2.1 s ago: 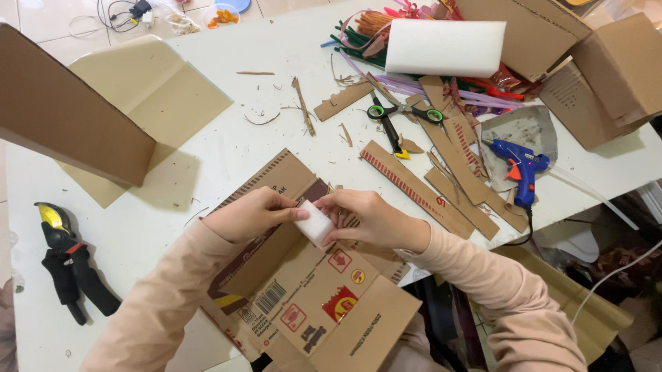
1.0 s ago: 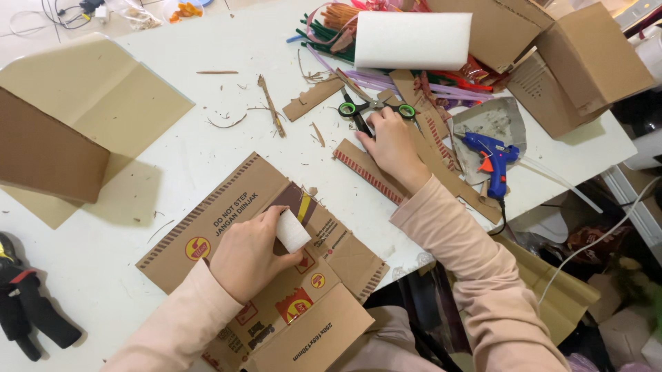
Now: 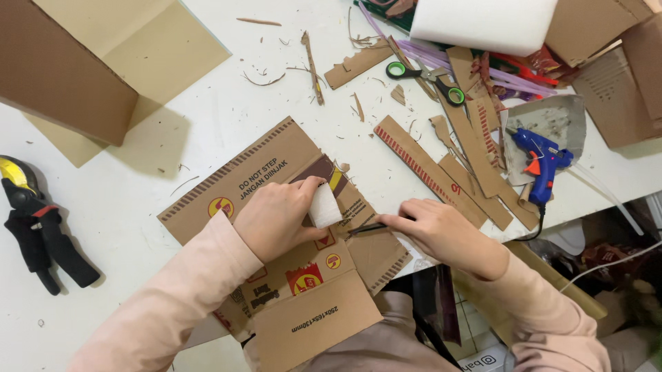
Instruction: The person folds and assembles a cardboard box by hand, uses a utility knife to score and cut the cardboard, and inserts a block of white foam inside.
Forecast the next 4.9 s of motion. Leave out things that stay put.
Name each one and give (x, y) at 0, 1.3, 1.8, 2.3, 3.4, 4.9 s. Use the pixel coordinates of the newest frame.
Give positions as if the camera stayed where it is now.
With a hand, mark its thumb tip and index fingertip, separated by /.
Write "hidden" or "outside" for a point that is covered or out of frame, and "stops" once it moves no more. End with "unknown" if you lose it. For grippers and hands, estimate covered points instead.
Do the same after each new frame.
small white foam block: (325, 207) (321, 210) (321, 211) (322, 212) (355, 152) (411, 74)
black and yellow utility knife: (374, 226) (361, 208) (364, 207) (367, 204) (402, 129) (413, 118)
folded cardboard piece with red and yellow logo: (300, 281) (300, 281) (299, 281) (300, 281) (304, 273) (296, 212)
cardboard strip with red stripes: (428, 170) (428, 170) (428, 170) (428, 170) (428, 170) (361, 158)
left hand: (322, 233)/(317, 183) (322, 237)/(318, 187) (320, 238)/(317, 189) (320, 237)/(318, 187) (257, 215)/(253, 189) (288, 290)/(269, 241)
right hand: (394, 225)/(385, 220) (386, 204)/(365, 204) (388, 203)/(369, 203) (395, 199)/(371, 200) (367, 163)/(389, 146) (355, 158)/(398, 160)

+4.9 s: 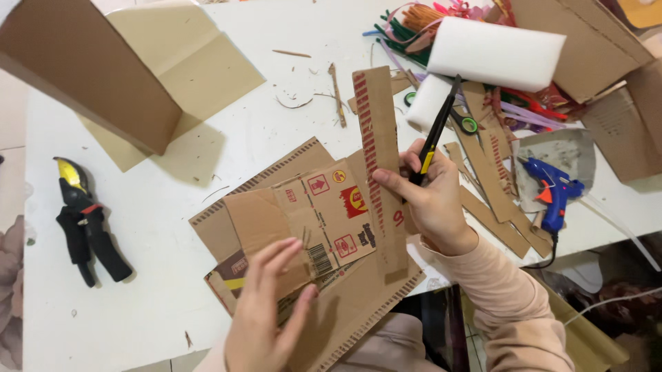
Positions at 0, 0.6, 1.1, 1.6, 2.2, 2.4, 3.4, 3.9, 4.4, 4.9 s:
black and yellow utility knife: (433, 137) (412, 188) (560, 173) (536, 175) (524, 175) (518, 176) (448, 227) (364, 275) (376, 264) (344, 286)
folded cardboard piece with red and yellow logo: (321, 219) (314, 213) (314, 213) (323, 212) (323, 211) (323, 211) (323, 211) (323, 211) (330, 213) (332, 211)
cardboard strip with red stripes: (382, 174) (365, 237) (490, 218) (464, 228) (458, 237) (451, 239) (322, 233) (306, 234) (313, 234) (315, 228)
left hand: (313, 288)/(298, 242) (360, 319)/(343, 313) (235, 275)/(229, 253) (295, 246)/(298, 239) (205, 219)/(200, 215) (235, 262)/(236, 256) (238, 221)/(226, 210) (267, 164)/(265, 149) (312, 255)/(285, 165) (315, 244)/(291, 166)
right hand: (378, 172)/(417, 175) (367, 220)/(401, 215) (521, 183)/(539, 190) (489, 195)/(513, 199) (476, 199)/(503, 202) (467, 205)/(497, 206) (400, 260)/(427, 254) (336, 296)/(355, 292) (346, 286)/(363, 274) (328, 306)/(335, 271)

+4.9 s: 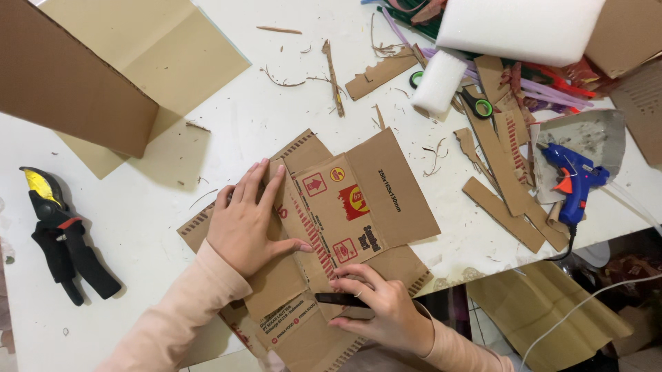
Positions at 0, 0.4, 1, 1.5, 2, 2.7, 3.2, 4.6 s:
black and yellow utility knife: (344, 300) (349, 298) (352, 291) (353, 290) (353, 288) (354, 288) (355, 287) (367, 257)
left hand: (312, 251)/(282, 166) (315, 250)/(286, 168) (317, 248)/(288, 166) (317, 241)/(290, 166) stops
right hand: (328, 321)/(334, 284) (333, 317)/(337, 283) (342, 313)/(340, 281) (343, 312)/(342, 282) (343, 312)/(344, 280) (344, 311)/(346, 280) (343, 311)/(346, 278) (342, 288)/(363, 277)

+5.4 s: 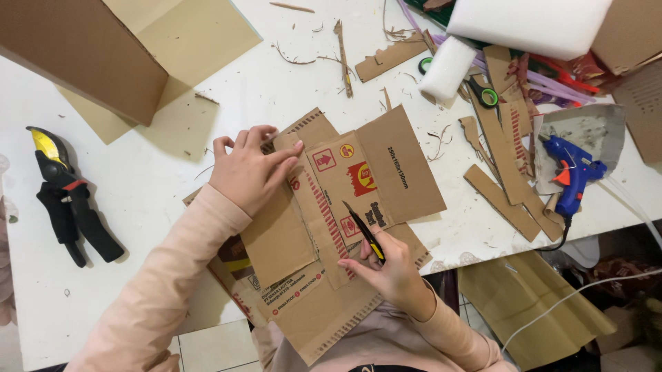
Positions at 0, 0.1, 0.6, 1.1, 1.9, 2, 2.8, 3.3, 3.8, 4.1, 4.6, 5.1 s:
black and yellow utility knife: (366, 234) (366, 234) (369, 229) (330, 175) (315, 170) (315, 168) (326, 193) (340, 225) (352, 255) (357, 267) (347, 189) (319, 173)
left hand: (293, 162)/(300, 151) (310, 182)/(298, 146) (333, 228)/(309, 173) (333, 249)/(310, 178) (327, 247)/(310, 178) (326, 245)/(311, 177) (330, 247)/(311, 177) (332, 241)/(310, 173) (336, 244)/(311, 173) (338, 245)/(311, 173) (332, 247)/(310, 175) (330, 247)/(311, 177)
right hand: (341, 265)/(368, 257) (340, 265)/(369, 257) (338, 263)/(368, 256) (342, 193)/(327, 163) (334, 205)/(323, 174) (335, 209)/(320, 174) (345, 231)/(329, 197) (362, 268)/(346, 232) (371, 301)/(362, 265) (376, 313)/(366, 276) (359, 213)/(348, 185) (331, 199)/(321, 175)

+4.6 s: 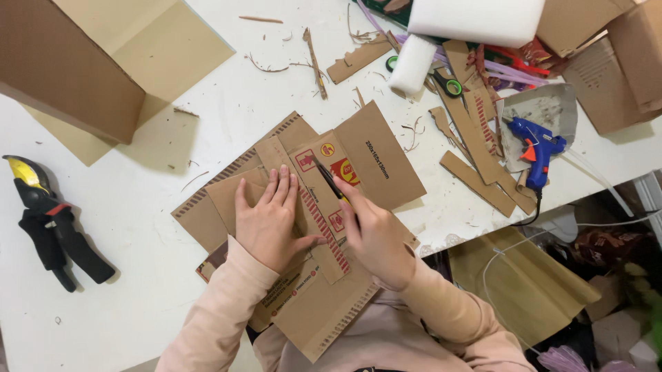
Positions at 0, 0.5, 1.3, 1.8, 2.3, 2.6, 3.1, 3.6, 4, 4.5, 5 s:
black and yellow utility knife: (331, 183) (302, 172) (321, 206) (342, 245) (390, 262) (382, 224) (304, 174) (304, 171) (302, 169) (319, 200) (355, 254)
right hand: (345, 204)/(332, 179) (317, 196)/(305, 174) (341, 245)/(329, 213) (364, 281)/(351, 253) (396, 284)/(389, 254) (386, 240)/(382, 211) (318, 196)/(305, 173) (318, 194)/(305, 171) (318, 199)/(306, 174) (341, 243)/(327, 209) (374, 294)/(363, 260)

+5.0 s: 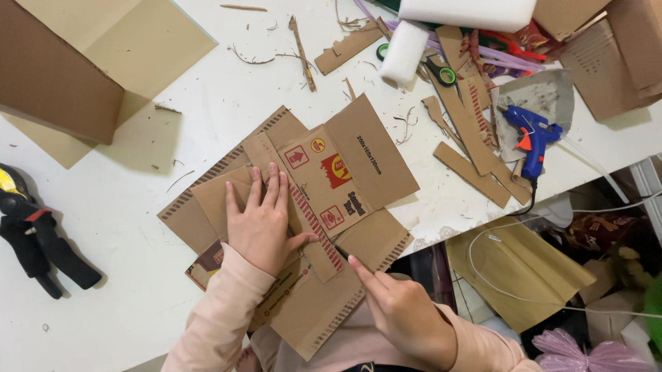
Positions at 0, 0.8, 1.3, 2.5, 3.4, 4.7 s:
black and yellow utility knife: (343, 253) (431, 169) stops
folded cardboard piece with red and yellow logo: (311, 189) (310, 190) (290, 196) (305, 247) (302, 244) (333, 255)
cardboard strip with red stripes: (297, 208) (293, 206) (427, 116) (445, 128) stops
left hand: (322, 239)/(283, 172) (254, 241)/(189, 217) (229, 259)/(166, 243) (242, 174)/(197, 129) (243, 206)/(254, 192) (271, 305)/(265, 312)
right hand: (366, 290)/(353, 258) (307, 266)/(324, 218) (417, 180)/(435, 156) (326, 199)/(327, 187) (329, 189)/(317, 176) (403, 264)/(405, 266)

